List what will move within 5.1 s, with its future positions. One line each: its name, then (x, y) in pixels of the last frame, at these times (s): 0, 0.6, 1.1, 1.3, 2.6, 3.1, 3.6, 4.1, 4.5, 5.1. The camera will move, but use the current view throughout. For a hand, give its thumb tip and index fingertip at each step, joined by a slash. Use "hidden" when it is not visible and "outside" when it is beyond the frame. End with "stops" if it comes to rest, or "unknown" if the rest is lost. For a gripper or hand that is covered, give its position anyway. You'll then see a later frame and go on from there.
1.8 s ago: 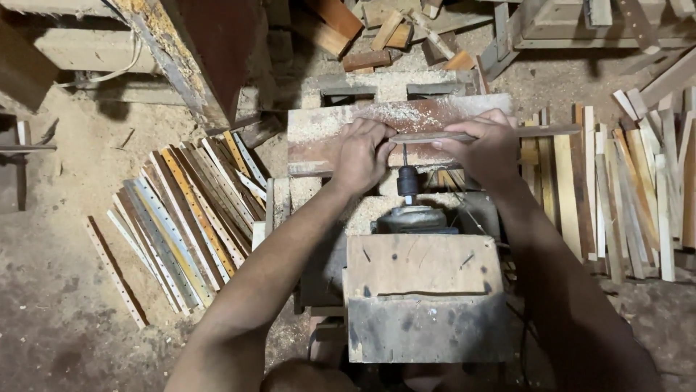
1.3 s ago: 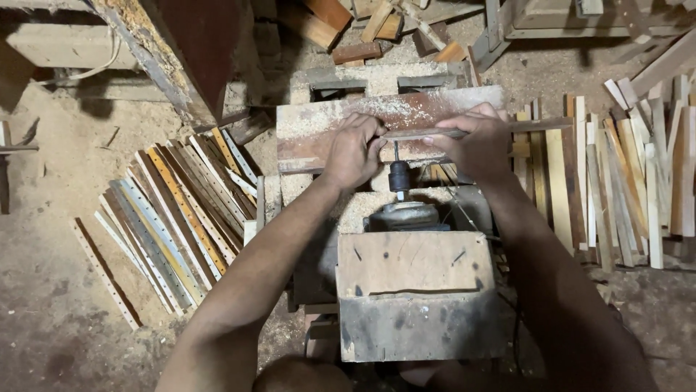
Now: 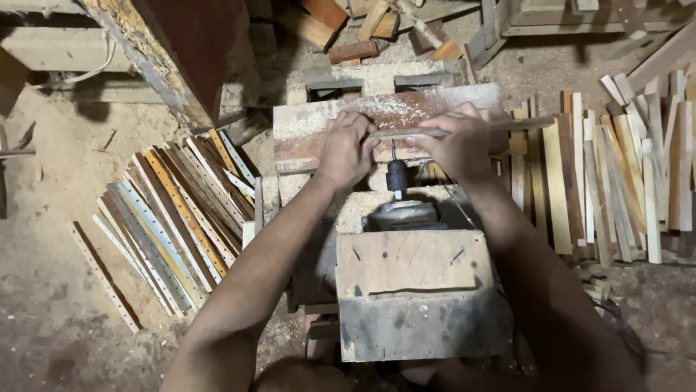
pale brown wooden strip: (459, 128) (458, 136) (441, 126) (441, 129) (426, 128) (425, 130) (417, 122) (413, 126) (408, 130) (402, 125)
left hand: (378, 140)/(372, 138) (379, 146)/(371, 148) (361, 141)/(355, 138) (364, 141)/(356, 139) (372, 138)/(365, 136) (373, 143)/(364, 142) (364, 135)/(354, 130) (367, 141)/(360, 137) (367, 143)/(359, 142) (356, 138)/(350, 133)
right hand: (412, 136)/(421, 128) (416, 139)/(422, 132) (426, 139)/(441, 119) (427, 140)/(441, 122) (418, 136)/(428, 124) (417, 137)/(427, 126) (418, 132)/(434, 114) (428, 134)/(440, 115) (433, 136)/(443, 121) (429, 133)/(442, 115)

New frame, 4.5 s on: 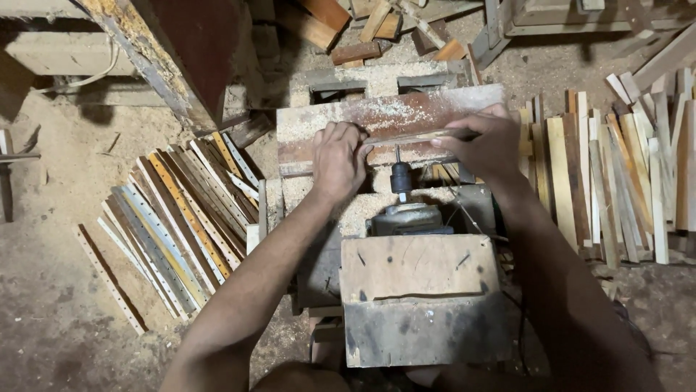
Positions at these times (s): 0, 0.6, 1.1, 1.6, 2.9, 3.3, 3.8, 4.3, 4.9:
pale brown wooden strip: (411, 136) (405, 131) (398, 136) (394, 147) (381, 144) (380, 151) (371, 140) (369, 142) (368, 144)
right hand: (437, 142)/(447, 127) (433, 139)/(446, 121) (428, 141)/(440, 122) (431, 148)/(441, 134) (431, 146)/(438, 132) (429, 158)/(436, 143) (421, 145)/(429, 131) (419, 146)/(425, 133) (420, 148)/(426, 136)

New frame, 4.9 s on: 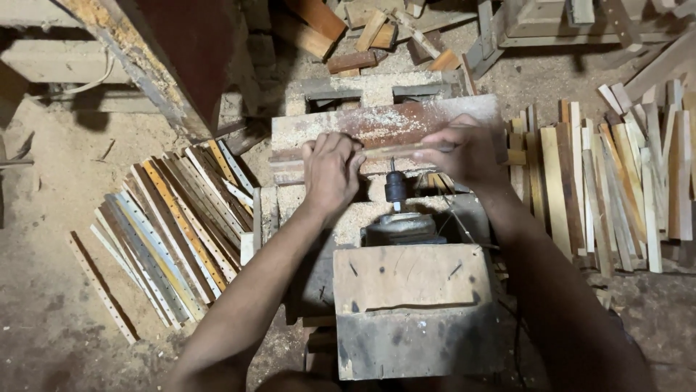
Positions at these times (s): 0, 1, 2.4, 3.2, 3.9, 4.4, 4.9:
pale brown wooden strip: (362, 151) (346, 152) (331, 155) (316, 150) (317, 157) (314, 156) (340, 141)
left hand: (362, 160)/(358, 156) (361, 160)/(355, 154) (362, 160)/(359, 155) (362, 153)/(361, 149) (364, 159)/(361, 155) (366, 160)/(363, 158) (319, 153)/(312, 140)
right hand: (414, 156)/(420, 144) (412, 155)/(416, 142) (412, 154)/(413, 139) (404, 147)/(401, 134) (404, 153)/(402, 141) (407, 156)/(404, 146) (421, 130)/(422, 116)

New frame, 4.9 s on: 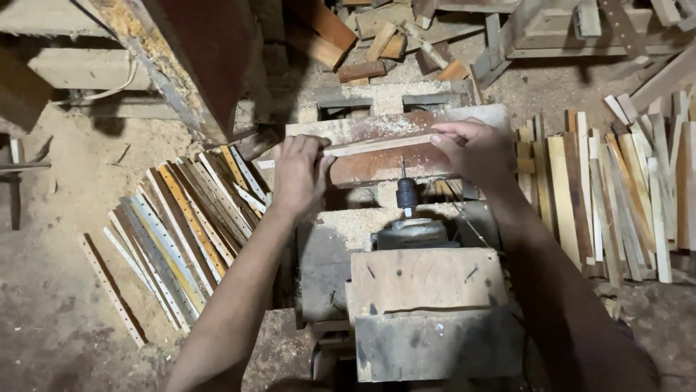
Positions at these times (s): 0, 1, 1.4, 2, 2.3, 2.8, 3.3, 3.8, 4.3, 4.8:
pale brown wooden strip: (353, 149) (269, 206) (155, 237) hidden hidden hidden hidden hidden hidden hidden
orange-brown wooden strip: (542, 193) (542, 193) (542, 193) (542, 193) (542, 193) (542, 193) (569, 217) (580, 226) (660, 187) (510, 148)
wide pale yellow wooden slat: (563, 203) (563, 203) (563, 203) (563, 203) (563, 203) (563, 203) (582, 203) (573, 205) stops
left hand: (332, 161)/(326, 148) (280, 236)/(267, 230) (188, 249)/(179, 256) (201, 219)/(181, 207) (352, 163)/(343, 133) (555, 211)/(538, 188) (575, 224)/(560, 210) (574, 221)/(563, 211) (652, 208)/(602, 200) (409, 157)/(406, 154)
right hand: (433, 140)/(434, 126) (266, 127)/(279, 134) (177, 203)/(185, 193) (267, 164)/(261, 151) (494, 129)/(488, 115) (561, 217)/(575, 212) (559, 234)/(568, 232) (566, 248)/(562, 245) (594, 184)/(572, 184) (472, 169)/(481, 137)

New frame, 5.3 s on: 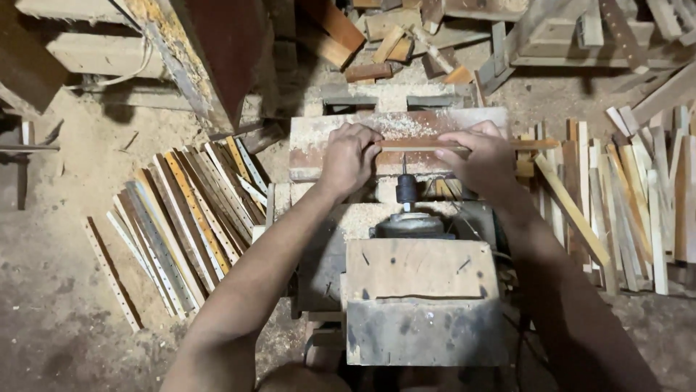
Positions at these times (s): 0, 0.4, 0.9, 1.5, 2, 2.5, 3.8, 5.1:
orange-brown wooden strip: (468, 145) (479, 143) (480, 146) (477, 151) (477, 148) (467, 145) (448, 147) (439, 145)
left hand: (380, 149)/(380, 142) (389, 152)/(390, 142) (391, 153)/(390, 147) (394, 155)/(390, 152) (390, 155)/(391, 152) (378, 152)/(378, 146) (379, 154)/(377, 147) (362, 156)/(359, 150)
right hand: (435, 157)/(440, 142) (422, 152)/(433, 141) (422, 155)/(434, 143) (424, 158)/(433, 149) (419, 157)/(430, 140) (438, 154)/(450, 139) (422, 157)/(434, 143) (447, 157)/(460, 141)

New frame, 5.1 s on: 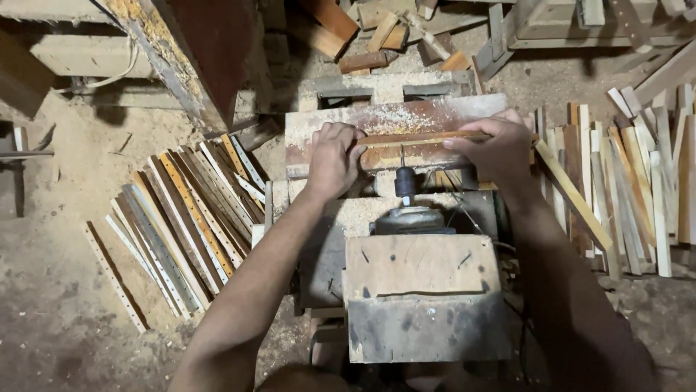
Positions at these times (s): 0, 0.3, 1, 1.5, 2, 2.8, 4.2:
orange-brown wooden strip: (439, 137) (438, 139) (426, 138) (421, 139) (414, 150) (404, 141) (387, 146)
left hand: (362, 151)/(359, 145) (363, 152)/(360, 146) (378, 148)/(373, 142) (380, 149)/(375, 145) (380, 160)/(376, 156) (372, 151)/(367, 146) (370, 155)/(366, 153)
right hand: (449, 149)/(461, 133) (447, 146)/(461, 136) (429, 145)/(442, 136) (431, 146)/(444, 133) (430, 154)/(443, 140) (435, 148)/(447, 137) (427, 151)/(435, 142)

